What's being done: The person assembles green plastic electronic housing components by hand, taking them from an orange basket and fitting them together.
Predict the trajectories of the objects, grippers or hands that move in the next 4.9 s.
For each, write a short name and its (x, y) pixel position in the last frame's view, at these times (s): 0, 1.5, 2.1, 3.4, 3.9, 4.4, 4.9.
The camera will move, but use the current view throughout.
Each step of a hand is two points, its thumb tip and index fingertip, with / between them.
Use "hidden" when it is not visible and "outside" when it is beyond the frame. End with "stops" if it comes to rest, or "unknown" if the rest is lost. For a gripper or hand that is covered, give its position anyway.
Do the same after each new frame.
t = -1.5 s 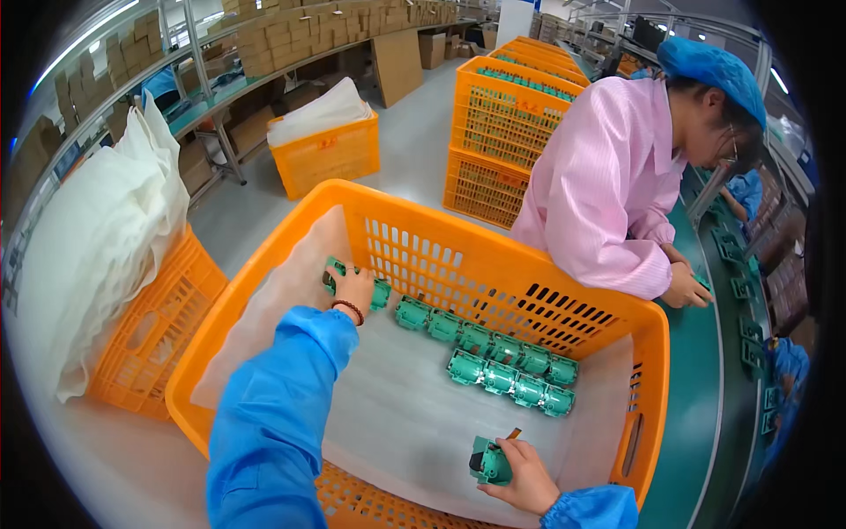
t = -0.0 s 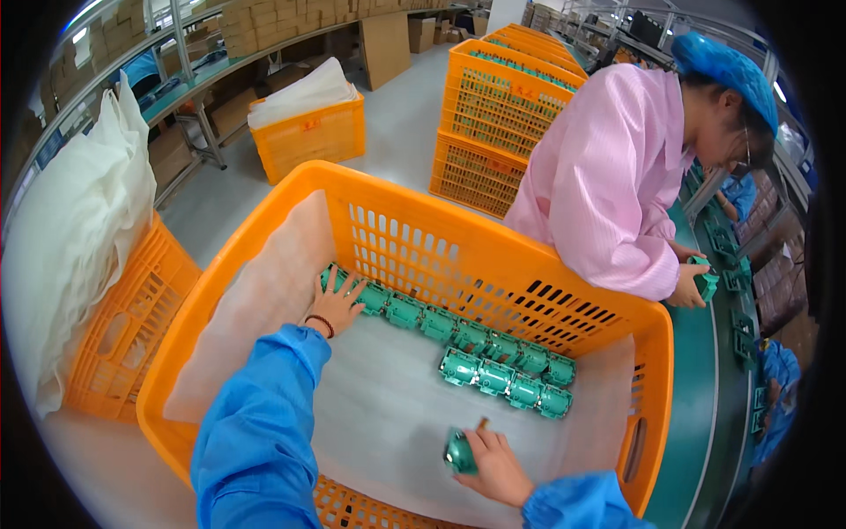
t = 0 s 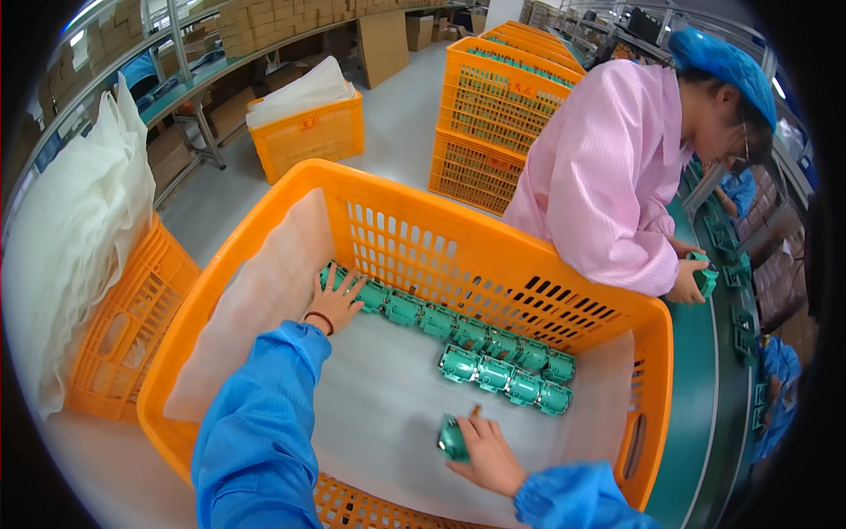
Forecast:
pair of green plastic housings: (353, 288) (424, 311) hidden hidden hidden hidden hidden
pair of green plastic housings: (461, 438) (451, 356) hidden hidden hidden hidden hidden
left hand: (360, 305)/(362, 279) (434, 278)/(439, 270) outside unknown
right hand: (448, 465)/(458, 418) outside unknown

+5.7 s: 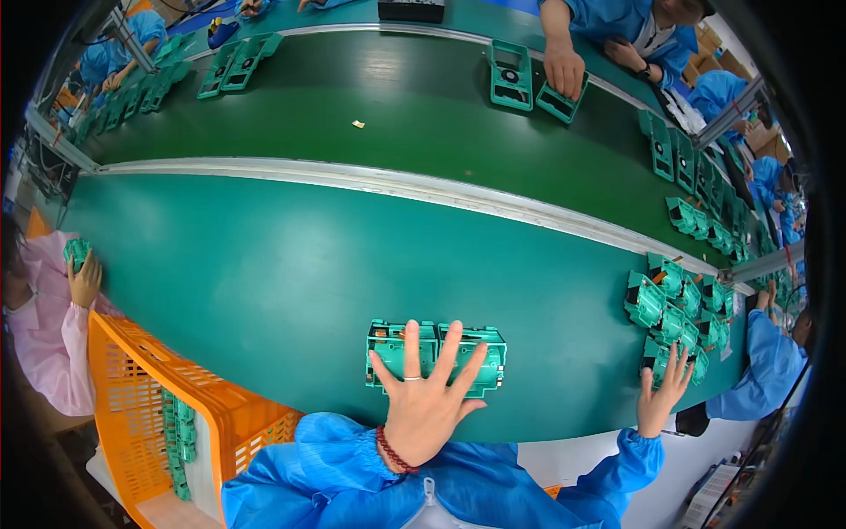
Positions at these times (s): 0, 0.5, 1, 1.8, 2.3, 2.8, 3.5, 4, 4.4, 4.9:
green plastic housing: (400, 354) (407, 354) (407, 354) (407, 354) (407, 354) (407, 354) (407, 354) (407, 354) (393, 351) (383, 344)
green plastic housing: (472, 360) (472, 359) (472, 359) (472, 359) (472, 359) (472, 359) (472, 359) (472, 359) (464, 355) (446, 354)
pair of green plastic housings: (668, 362) (643, 365) (576, 351) (575, 351) (574, 352) hidden hidden (578, 351) (570, 353) (542, 355)
left hand: (476, 409)/(482, 352) (405, 378)/(396, 336) (425, 366)/(402, 321) (425, 368)/(437, 340) (422, 363)/(439, 341) (423, 371)/(441, 341) (423, 368)/(439, 340) (430, 366)/(444, 339) (423, 389)/(432, 331) (407, 394)/(428, 327)
right hand: (648, 369)/(677, 346) (610, 381)/(633, 351) (529, 393)/(551, 355) unknown

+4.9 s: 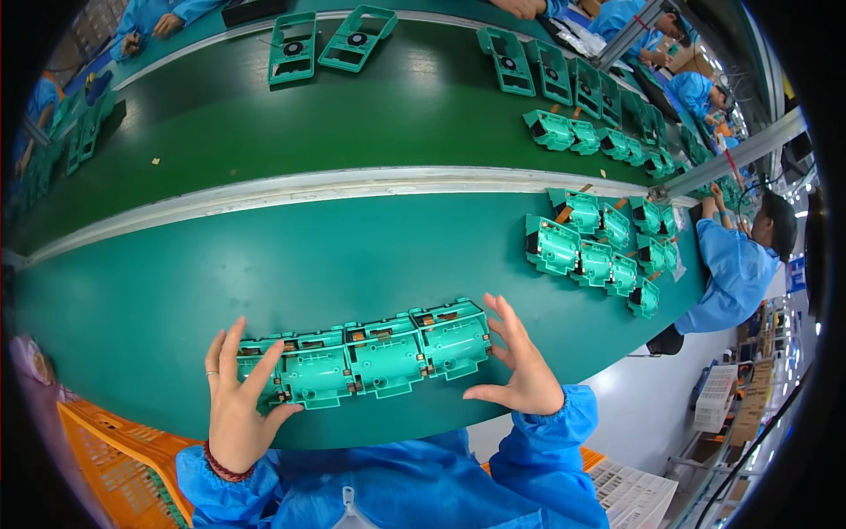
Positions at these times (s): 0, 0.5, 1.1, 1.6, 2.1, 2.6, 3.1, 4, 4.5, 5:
green plastic housing: (256, 372) (255, 371) (252, 381) (152, 466) hidden outside outside outside outside hidden
green plastic housing: (317, 368) (322, 364) (287, 366) (241, 495) hidden outside outside outside outside hidden
pair of green plastic housings: (420, 348) (421, 344) (455, 344) (420, 342) hidden (208, 476) (206, 474) (184, 438) (181, 433) hidden
left hand: (290, 418)/(277, 350) (314, 412)/(294, 345) (289, 421)/(252, 347) (190, 500)/(186, 427) unknown
right hand: (462, 399)/(492, 301) (421, 379)/(398, 323) (450, 389)/(452, 319) (480, 359)/(393, 307) unknown

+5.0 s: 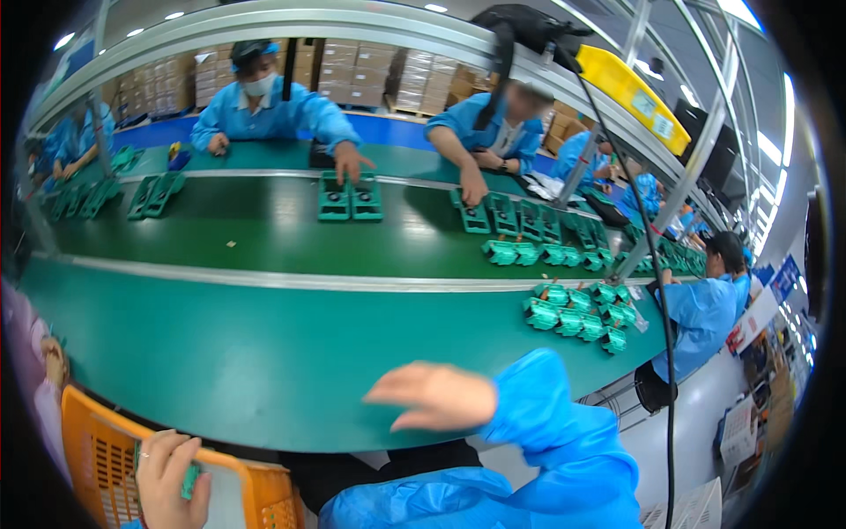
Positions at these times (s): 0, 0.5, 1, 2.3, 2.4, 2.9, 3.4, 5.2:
green plastic housing: (501, 253) (501, 253) (494, 258) (413, 358) (414, 356) (418, 368) (415, 355) (148, 310)
green plastic housing: (526, 253) (526, 253) (522, 252) (451, 354) (451, 352) (481, 332) (460, 347) (314, 324)
green plastic housing: (542, 315) (542, 315) (542, 315) (542, 315) (542, 315) (542, 315) (542, 315) (430, 386)
green plastic housing: (570, 321) (570, 321) (570, 321) (570, 321) (570, 321) (570, 321) (570, 321) (480, 360)
left hand: (202, 475)/(194, 441) (445, 310)/(444, 270) (487, 279)/(481, 249) (417, 415)/(410, 361) (413, 410)/(404, 358) (376, 417)/(391, 384) (420, 417)/(398, 366) (439, 411)/(431, 360)
right hand: (402, 427)/(372, 396) (537, 279)/(536, 247) (524, 277)/(516, 249) (459, 406)/(443, 359) (457, 402)/(442, 356) (513, 346)/(464, 348) (464, 397)/(457, 350) (495, 394)/(485, 347)

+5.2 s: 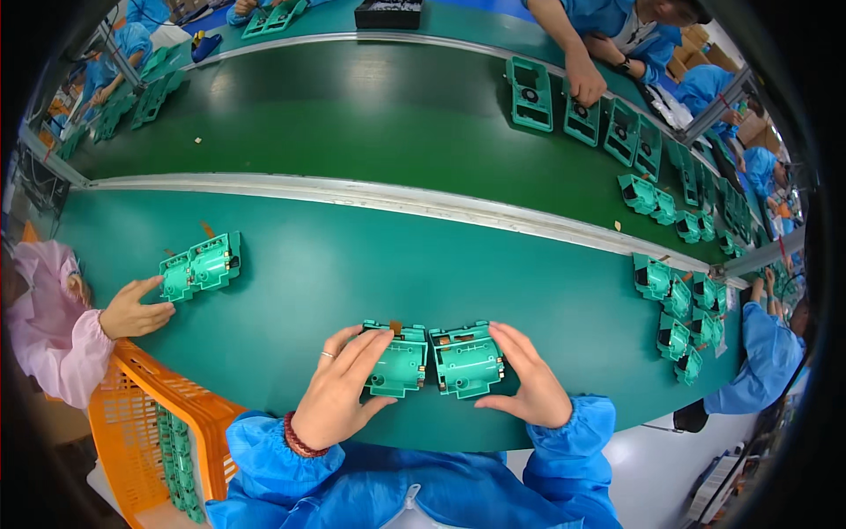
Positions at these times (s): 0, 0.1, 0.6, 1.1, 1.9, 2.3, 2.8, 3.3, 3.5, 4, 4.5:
green plastic housing: (394, 358) (391, 358) (396, 358) (394, 357) (367, 384) (380, 390) (402, 365) (391, 357) (343, 343) (305, 335) (313, 343)
green plastic housing: (467, 358) (464, 357) (462, 360) (460, 359) (499, 374) (497, 377) (459, 365) (456, 361) (407, 343) (369, 323) (376, 328)
green plastic housing: (637, 193) (637, 193) (637, 193) (637, 193) (637, 193) (637, 193) (637, 193) (637, 193) (626, 184) (542, 286) (498, 369)
green plastic housing: (664, 206) (664, 206) (664, 206) (664, 206) (664, 206) (664, 206) (664, 206) (654, 197) (645, 199) (576, 277) (546, 354)
left hand: (388, 401)/(389, 335) (386, 401)/(386, 335) (395, 405)/(392, 335) (397, 408)/(392, 348) (311, 407)/(385, 340) (323, 412)/(397, 349) (410, 411)/(415, 340) (437, 403)/(435, 344) (393, 386)/(386, 327) (406, 393)/(382, 319) (472, 414)/(487, 341)
right hand: (478, 403)/(491, 331) (472, 401)/(485, 330) (464, 406)/(482, 330) (466, 411)/(473, 344) (562, 370)/(488, 343) (558, 369)/(487, 347) (451, 397)/(455, 339) (637, 215)/(647, 169) (624, 219)/(628, 172) (560, 303)/(545, 257) (560, 401)/(591, 333)

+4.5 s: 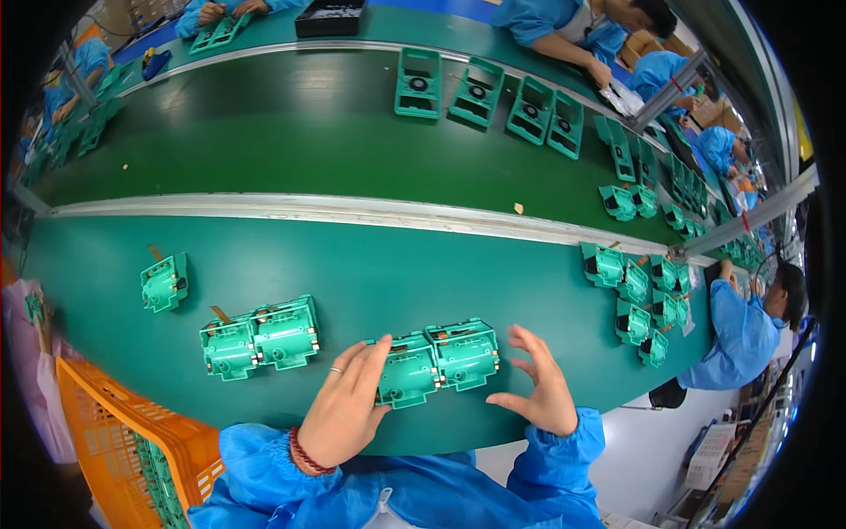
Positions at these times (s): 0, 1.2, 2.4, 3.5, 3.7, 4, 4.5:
green plastic housing: (230, 346) (230, 346) hidden hidden (196, 527) (201, 510) (204, 507)
green plastic housing: (287, 332) (287, 332) (247, 341) (140, 509) (185, 510) (190, 493) (193, 489)
green plastic housing: (404, 370) (380, 391) (304, 336) (140, 478) (180, 487) (183, 472) (186, 471)
green plastic housing: (465, 353) (507, 374) (383, 316) (133, 456) (172, 463) (177, 448) (181, 445)
left hand: (392, 416)/(391, 343) (323, 428)/(370, 364) (291, 373)/(278, 306) (161, 524)/(132, 510) (201, 522)/(177, 512) (207, 506)/(185, 498) (209, 503)/(187, 493)
right hand: (488, 401)/(514, 329) (566, 395)/(498, 347) (416, 351)/(408, 293) (152, 473)/(125, 462) (190, 482)/(167, 473) (196, 467)/(175, 461) (201, 465)/(179, 459)

